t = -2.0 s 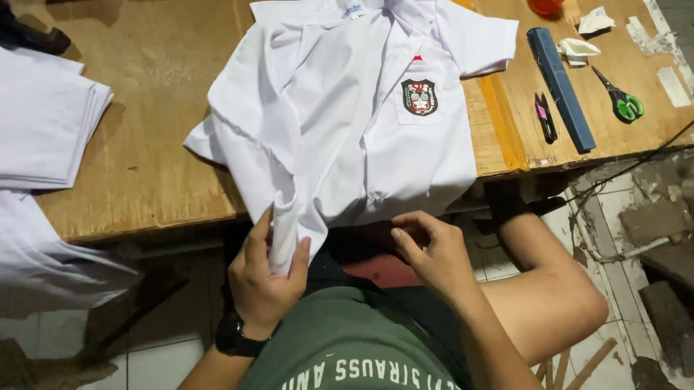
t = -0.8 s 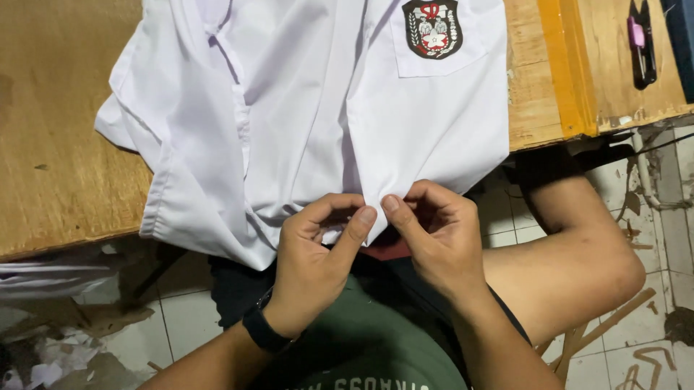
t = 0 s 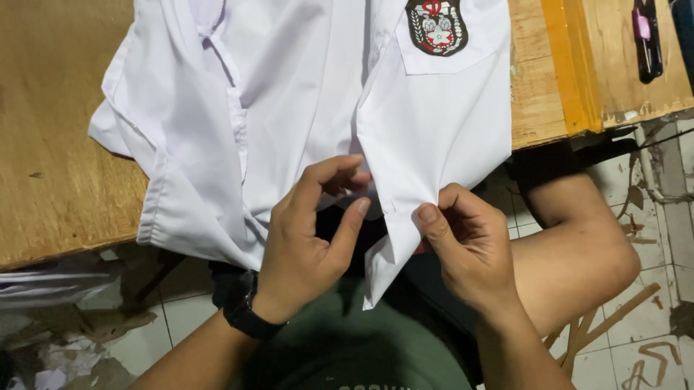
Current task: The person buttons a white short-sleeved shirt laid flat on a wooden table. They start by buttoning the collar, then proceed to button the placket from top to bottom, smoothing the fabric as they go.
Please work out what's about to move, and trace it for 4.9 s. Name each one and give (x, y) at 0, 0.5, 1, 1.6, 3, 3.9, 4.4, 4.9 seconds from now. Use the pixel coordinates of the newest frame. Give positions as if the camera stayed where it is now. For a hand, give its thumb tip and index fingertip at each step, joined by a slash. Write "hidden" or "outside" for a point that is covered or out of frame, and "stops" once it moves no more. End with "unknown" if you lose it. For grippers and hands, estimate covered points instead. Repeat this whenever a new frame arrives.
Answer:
white short-sleeved shirt: (314, 95) (319, 82) (324, 79) (326, 74) (323, 70) (271, 42) (331, 72) (354, 75)
left hand: (363, 203)/(356, 160) (452, 175)/(441, 181) (455, 159)/(440, 174) (444, 179)/(441, 182) (143, 131)/(111, 134) (175, 226)/(159, 67) (73, 8)/outside outside
right hand: (423, 209)/(426, 230) (456, 190)/(456, 180) (453, 179)/(453, 175) (450, 186)/(448, 195) (327, 199)/(322, 176) (288, 176)/(277, 116) (296, 202)/(324, 135) (368, 245)/(388, 202)

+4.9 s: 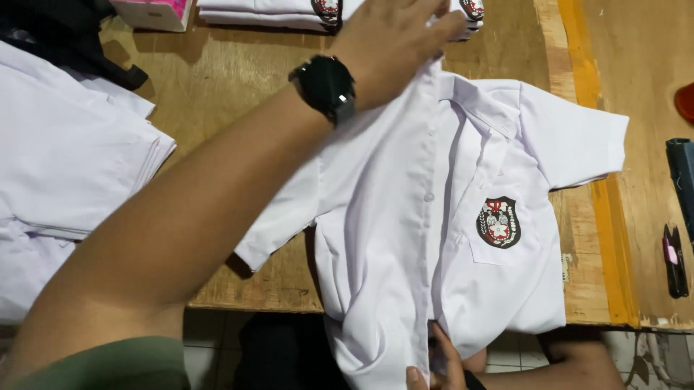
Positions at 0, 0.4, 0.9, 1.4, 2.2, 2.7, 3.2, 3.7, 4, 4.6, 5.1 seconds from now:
white short-sleeved shirt: (436, 217) (427, 206) (417, 207) (406, 203) (406, 200) (409, 209) (405, 226) (406, 227) (410, 237) (408, 242) (397, 263)
left hand: (434, 43)/(456, 25) (301, 168)/(270, 159) (278, 132)/(258, 109) unknown
right hand: (414, 367)/(436, 327) outside/(395, 360) outside/(366, 357) outside/(338, 354) (389, 303)/(393, 306) outside/(445, 372) (394, 372)/(392, 365) (392, 358)/(388, 356) (391, 364)/(386, 358) outside/(385, 370) outside

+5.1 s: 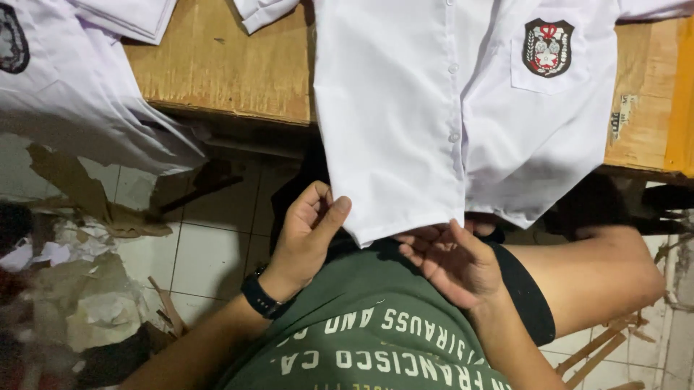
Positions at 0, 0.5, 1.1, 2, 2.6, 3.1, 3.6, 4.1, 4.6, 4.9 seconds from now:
white short-sleeved shirt: (461, 60) (459, 60) (457, 60) (468, 21) outside outside outside outside outside outside
left hand: (350, 208)/(344, 206) (359, 207)/(327, 179) (391, 194)/(380, 198) (390, 62)/outside outside outside outside outside outside (316, 84)/(288, 92)
right hand: (458, 215)/(428, 225) (469, 210)/(459, 221) (420, 233)/(407, 230) (500, 113)/(516, 116) (535, 75)/(538, 57) outside outside outside outside (605, 139)/(617, 148)

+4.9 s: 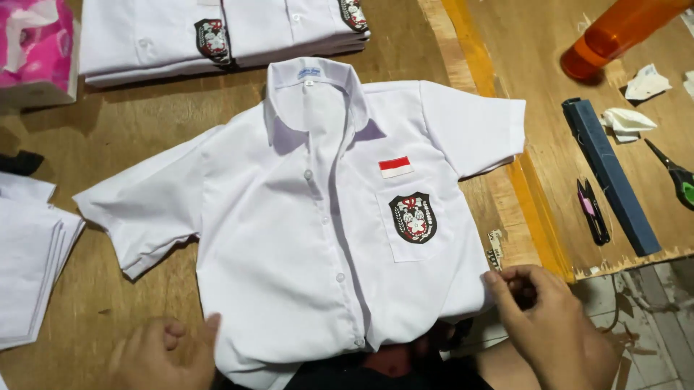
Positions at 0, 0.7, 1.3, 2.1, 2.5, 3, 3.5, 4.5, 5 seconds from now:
white short-sleeved shirt: (331, 222) (331, 222) (325, 227) (331, 225) (331, 225) (324, 225) (312, 228) stops
left hand: (209, 312)/(182, 329) (344, 224)/(325, 191) (471, 221)/(447, 150) (515, 234)/(522, 172) (507, 215)/(514, 172) (463, 148)/(451, 196) (436, 139)/(457, 140) (439, 135)/(464, 125) (443, 136)/(472, 127)
right hand: (485, 276)/(500, 277) (516, 218)/(536, 201) (496, 184)/(487, 184) (512, 225)/(511, 206) (527, 201)/(524, 210) outside/(681, 269) (568, 227)/(585, 213) (526, 138)/(523, 134) (511, 135)/(500, 140)

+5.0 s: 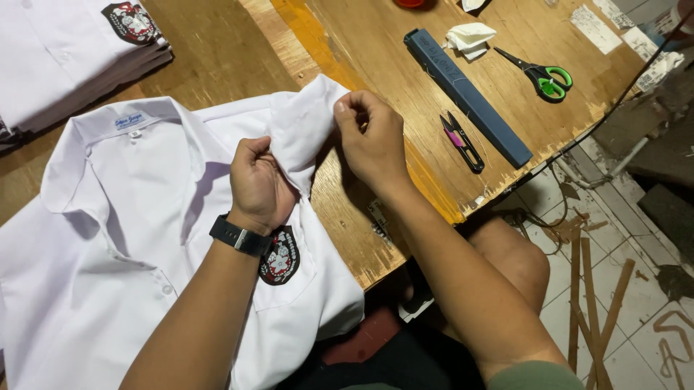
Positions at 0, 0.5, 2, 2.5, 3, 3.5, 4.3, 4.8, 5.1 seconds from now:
white short-sleeved shirt: (176, 282) (174, 285) (174, 285) (198, 270) (206, 267) (209, 279) (191, 291) (203, 278) (195, 275)
left hand: (273, 133)/(304, 109) (396, 233)/(400, 157) (68, 241)/(70, 224) (171, 237)/(177, 255) outside/(248, 378) outside (225, 167)/(132, 123) (186, 131)/(169, 125) (168, 100)/(140, 103)
right hand: (343, 104)/(339, 112) (469, 149)/(523, 124) (219, 288)/(213, 267) (314, 356)/(320, 359) (351, 321)/(358, 306) (353, 369)/(349, 340) (299, 239)/(290, 216) (297, 146)/(303, 119) (345, 88)/(361, 88)

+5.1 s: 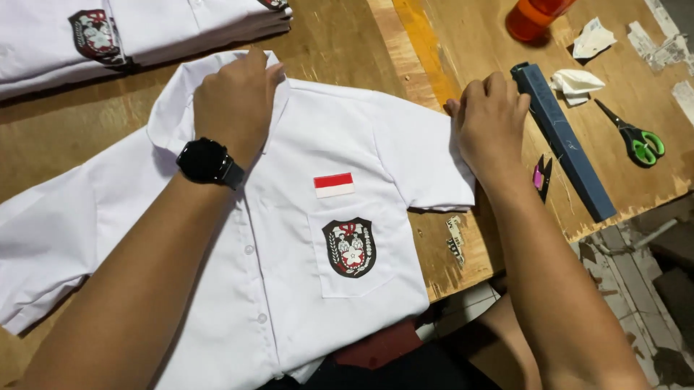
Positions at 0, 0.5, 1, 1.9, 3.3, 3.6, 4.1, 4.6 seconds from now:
white short-sleeved shirt: (255, 249) (256, 263) (256, 263) (256, 263) (274, 249) (274, 258) (266, 247) (269, 250)
left hand: (284, 72)/(258, 68) (379, 258)/(382, 188) (375, 259)/(382, 189) (368, 280)/(375, 191) (240, 147)/(218, 131) (223, 156)/(226, 135) (229, 114)/(213, 145) (233, 147)/(226, 153)
right hand: (448, 103)/(464, 107) (394, 227)/(395, 215) (373, 226)/(379, 229) (375, 247)/(382, 251) (265, 132)/(283, 150) (237, 146)/(250, 167) (229, 152)/(243, 173) (245, 155)/(250, 168)

